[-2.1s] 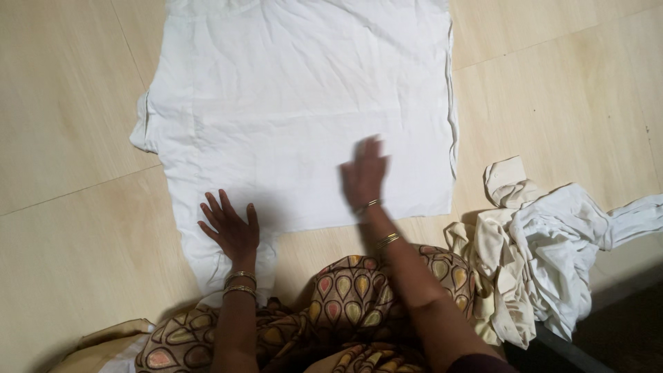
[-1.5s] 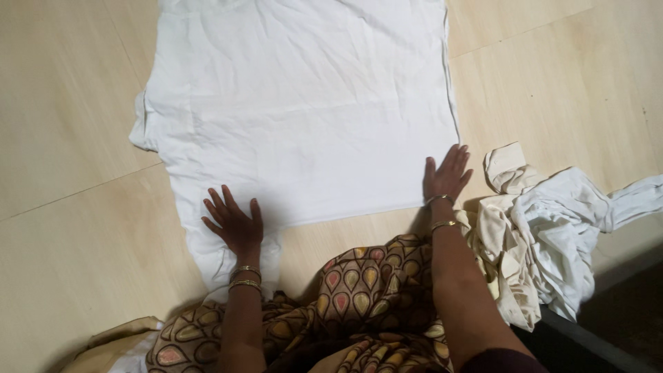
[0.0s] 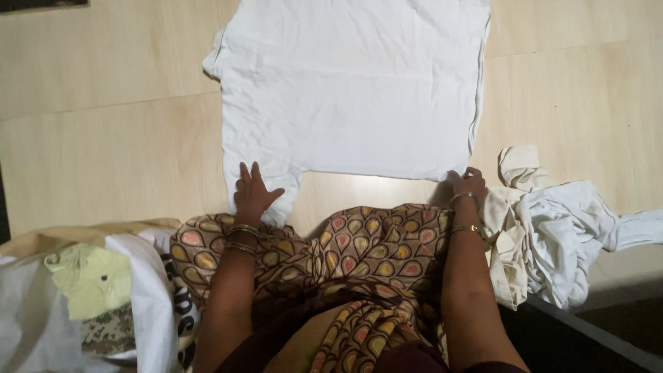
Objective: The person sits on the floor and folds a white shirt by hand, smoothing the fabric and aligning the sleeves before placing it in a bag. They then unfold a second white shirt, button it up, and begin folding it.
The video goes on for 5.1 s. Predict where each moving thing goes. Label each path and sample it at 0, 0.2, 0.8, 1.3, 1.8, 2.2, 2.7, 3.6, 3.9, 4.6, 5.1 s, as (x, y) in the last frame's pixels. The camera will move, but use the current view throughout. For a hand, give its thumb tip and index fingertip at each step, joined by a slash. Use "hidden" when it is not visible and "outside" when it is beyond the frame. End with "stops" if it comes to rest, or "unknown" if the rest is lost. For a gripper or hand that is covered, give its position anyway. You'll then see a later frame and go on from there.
white long-sleeved shirt: (352, 75) (355, 66) (356, 73) (356, 70) (354, 72) (358, 76) (360, 88) (348, 86) (353, 76) (352, 64) (354, 76)
left hand: (283, 190)/(253, 160) (267, 201)/(247, 172) (233, 202)/(234, 195) (278, 275)/(273, 248) (213, 246)/(207, 234) (246, 284)/(236, 257) (271, 295)/(269, 267) (190, 73)/(177, 54) (230, 22)/(221, 4) (269, 85)/(256, 61) (283, 138)/(279, 123)
right hand: (451, 172)/(468, 171) (450, 170)/(470, 170) (455, 171)/(472, 167) (455, 168)/(471, 164) (456, 169)/(472, 165) (459, 172)/(474, 166) (470, 175)/(484, 169) (485, 124)/(481, 118) (474, 112)/(470, 111) (393, 122)/(391, 118) (431, 132)/(391, 130)

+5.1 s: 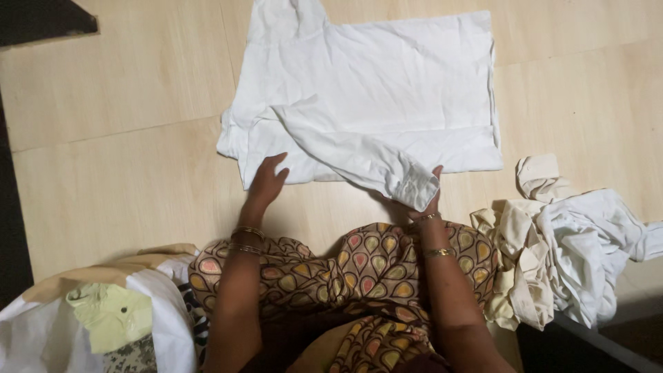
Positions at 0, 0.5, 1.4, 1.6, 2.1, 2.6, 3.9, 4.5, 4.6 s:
left hand: (289, 168)/(285, 153) (273, 170)/(263, 149) (271, 169)/(263, 160) (270, 170)/(264, 162) (313, 140)/(308, 124) (342, 137)/(336, 113) (330, 134)/(316, 109) stops
right hand: (444, 164)/(401, 159) (433, 151)/(438, 140) (486, 139)/(501, 122) (472, 137)/(497, 123) (404, 125)/(421, 107) (331, 136)/(345, 113) (453, 124)/(478, 112) (364, 134)/(385, 109) (386, 132)/(409, 108)

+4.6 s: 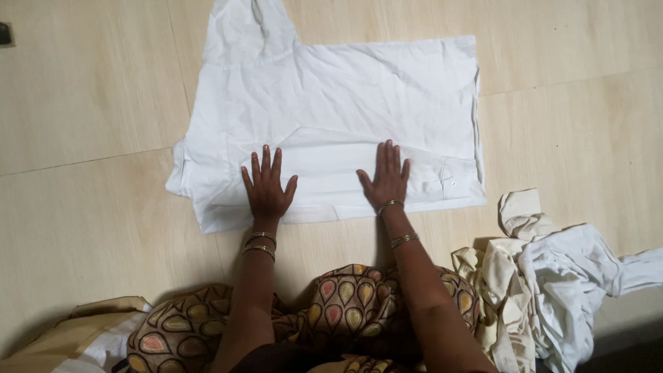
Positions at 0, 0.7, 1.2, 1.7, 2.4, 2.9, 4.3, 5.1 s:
left hand: (295, 177)/(277, 150) (291, 181)/(278, 151) (295, 180)/(277, 153) (294, 181)/(276, 154) (291, 181)/(272, 155) (248, 188)/(223, 165) (228, 200)/(198, 181) (315, 198)/(295, 168)
right hand: (359, 170)/(385, 144) (289, 181)/(290, 154) (288, 156)/(303, 126) (343, 163)/(366, 136) (400, 169)/(425, 143) (400, 165)/(426, 140) (379, 145)/(397, 120) (445, 197)/(441, 185)

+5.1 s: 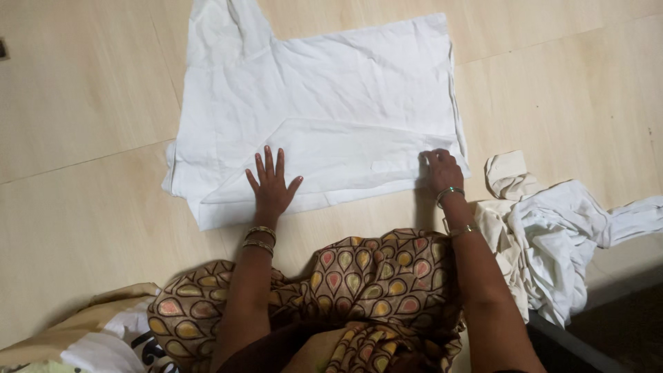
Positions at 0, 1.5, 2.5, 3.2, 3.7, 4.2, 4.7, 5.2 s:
white long-sleeved shirt: (319, 122) (324, 167) (330, 210) (333, 192) (336, 192) (324, 189) (324, 189) (330, 184)
left hand: (302, 181)/(280, 153) (205, 98)/(200, 101) (246, 270)/(234, 258) (297, 198)/(278, 172) (295, 195)/(276, 170) (295, 191)/(277, 167) (269, 191)/(254, 166) (230, 187)/(229, 174)
right hand: (428, 168)/(424, 158) (446, 92)/(446, 92) (465, 180)/(464, 179) (450, 124)/(461, 119) (448, 130)/(456, 119) (439, 117)/(457, 98) (367, 131)/(382, 104) (242, 150)/(243, 123)

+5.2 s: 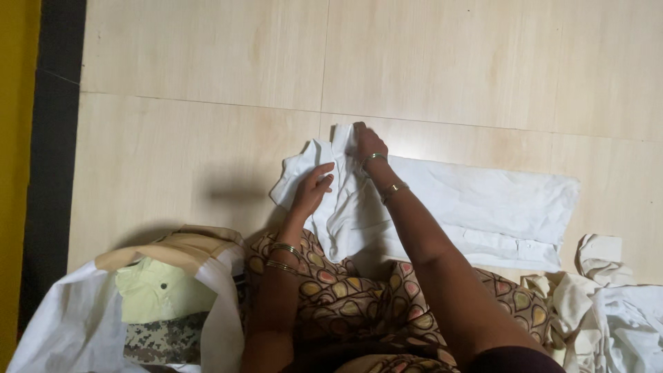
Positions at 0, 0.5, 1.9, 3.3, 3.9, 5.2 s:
white long-sleeved shirt: (427, 210) (407, 208) (425, 232) (419, 203) (431, 201) (415, 181)
left hand: (331, 178)/(331, 166) (326, 177)/(327, 169) (328, 186)/(329, 180) (320, 174)/(317, 169) (322, 168)/(319, 162) (376, 178)/(365, 149)
right hand: (347, 148)/(357, 125) (519, 197)/(548, 172) (647, 339)/outside (543, 205)/(556, 200) (549, 205)/(574, 197) (409, 169)/(428, 147)

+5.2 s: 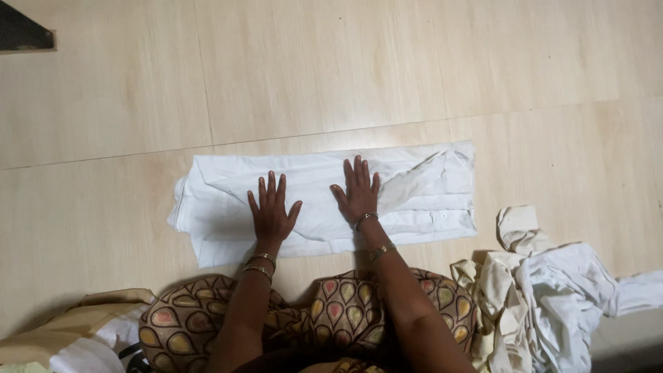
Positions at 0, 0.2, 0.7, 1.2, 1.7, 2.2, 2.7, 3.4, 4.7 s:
right hand: (333, 185)/(347, 159) (295, 189)/(304, 163) (361, 173)/(385, 148) (347, 174)/(371, 150) (366, 173)/(389, 150) (404, 160)/(432, 140) (332, 176)/(354, 149) (413, 164)/(440, 144) (450, 170)/(469, 156)

